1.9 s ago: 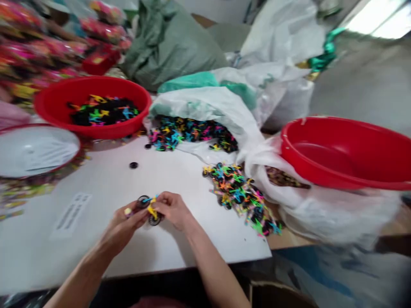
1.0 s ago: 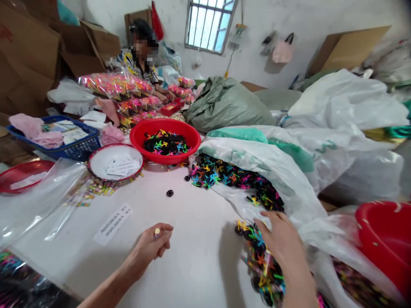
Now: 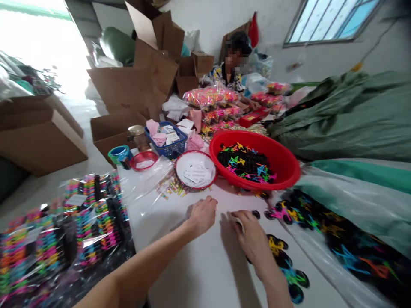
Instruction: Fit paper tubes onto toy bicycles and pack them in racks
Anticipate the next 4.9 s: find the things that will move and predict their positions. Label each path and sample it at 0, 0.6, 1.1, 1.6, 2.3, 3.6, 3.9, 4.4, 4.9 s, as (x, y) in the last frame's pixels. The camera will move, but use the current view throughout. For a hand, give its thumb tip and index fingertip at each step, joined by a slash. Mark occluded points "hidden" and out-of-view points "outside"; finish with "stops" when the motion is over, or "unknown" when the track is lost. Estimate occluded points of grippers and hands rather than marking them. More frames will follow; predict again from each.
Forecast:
handful of paper tubes: hidden (204, 195) (215, 232) (214, 266) (231, 302) (229, 280) (212, 275) (214, 302) outside
blue toy bicycle: hidden hidden hidden hidden hidden (278, 262) (245, 302) outside outside
left hand: (209, 205)/(212, 202) (189, 197)/(188, 195) (191, 207)/(198, 206) unknown
right hand: (235, 220)/(230, 214) (205, 197)/(207, 195) (219, 237)/(221, 234) (223, 274)/(221, 254) outside (273, 260)/(277, 263) (256, 303)/outside outside outside

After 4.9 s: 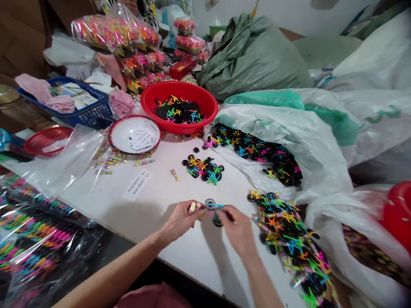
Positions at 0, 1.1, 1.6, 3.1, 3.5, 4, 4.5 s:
handful of paper tubes: (193, 207) (198, 189) (188, 199) (188, 206) (192, 200) (191, 203) (189, 211)
blue toy bicycle: hidden (205, 180) (214, 199) (288, 198) stops
green toy bicycle: hidden (214, 179) (214, 179) (212, 179) (202, 202) (212, 197) (203, 215)
left hand: (205, 208)/(202, 209) (201, 191)/(198, 189) (200, 202)/(199, 200) (196, 207)/(196, 206) (201, 202)/(199, 203) (201, 205)/(201, 201) (201, 216)/(197, 219)
right hand: (230, 209)/(228, 213) (215, 204)/(212, 204) (215, 198)/(212, 202) (221, 185)/(224, 180) (212, 203)/(204, 196) (213, 197)/(212, 204) (205, 210)/(205, 217)

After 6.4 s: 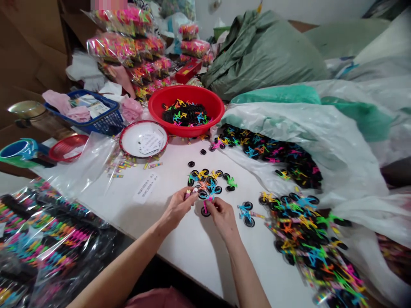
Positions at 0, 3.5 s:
handful of paper tubes: (191, 192) (175, 282)
green toy bicycle: (230, 182) (204, 299)
left hand: (198, 192)/(199, 192) outside/(198, 288)

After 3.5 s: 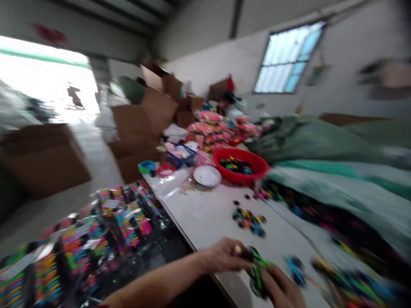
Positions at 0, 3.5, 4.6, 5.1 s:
green toy bicycle: (257, 272) hidden (251, 245) (255, 242)
black plastic rack: hidden (266, 249) (285, 266) (290, 269)
blue toy bicycle: (296, 270) (296, 270) (310, 266) (291, 268)
left hand: (258, 270)/(252, 266) (242, 255)/(249, 259) (239, 277)/(245, 274) (249, 278)/(251, 258)

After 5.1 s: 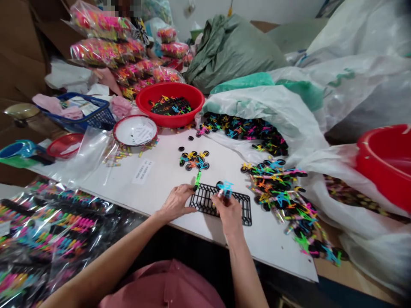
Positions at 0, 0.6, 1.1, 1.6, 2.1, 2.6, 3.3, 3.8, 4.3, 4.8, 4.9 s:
blue toy bicycle: (224, 189) (196, 197) (193, 202) (197, 197) stops
yellow toy bicycle: hidden hidden hidden (224, 179) (229, 176) (212, 179) (207, 177) (208, 176) (208, 175) (200, 173) (200, 172)
yellow toy bicycle: hidden hidden hidden hidden hidden hidden hidden hidden (248, 164) (227, 172) (226, 172)
left hand: (197, 210)/(197, 194) (190, 206)/(194, 198) (192, 208)/(194, 200) (183, 202)/(191, 189) (197, 190)/(200, 176) (205, 181)/(208, 183) unknown
right hand: (209, 196)/(210, 197) (198, 209)/(193, 204) (202, 204)/(198, 202) (232, 187)/(225, 185) (223, 184)/(224, 186) (207, 188)/(205, 184) (208, 189)/(204, 183) (206, 187)/(201, 181) (250, 164)/(244, 163) (239, 171)/(238, 168) (234, 173)/(235, 173)

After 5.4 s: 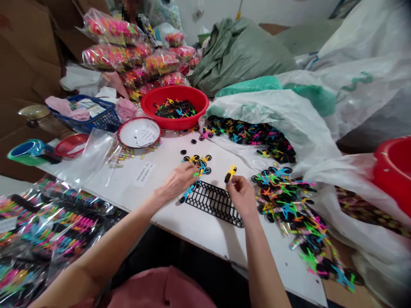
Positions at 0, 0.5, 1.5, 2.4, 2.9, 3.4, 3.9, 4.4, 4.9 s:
yellow toy bicycle: (231, 175) (205, 184) (200, 201) (192, 200) (188, 201) (184, 203) (184, 203) (184, 203) hidden
green and blue toy bicycle: hidden hidden hidden hidden hidden (250, 161) (223, 173) (214, 193) (211, 198)
left hand: (194, 178)/(196, 175) (190, 183)/(193, 172) (192, 204)/(200, 198) (192, 205)/(198, 212) unknown
right hand: (224, 185)/(224, 185) (196, 184)/(200, 184) (194, 205)/(194, 203) (284, 178)/(275, 173) (272, 171)/(268, 172) (267, 161)/(265, 162) (225, 182)/(225, 181) (212, 207)/(217, 211) (207, 213)/(211, 215)

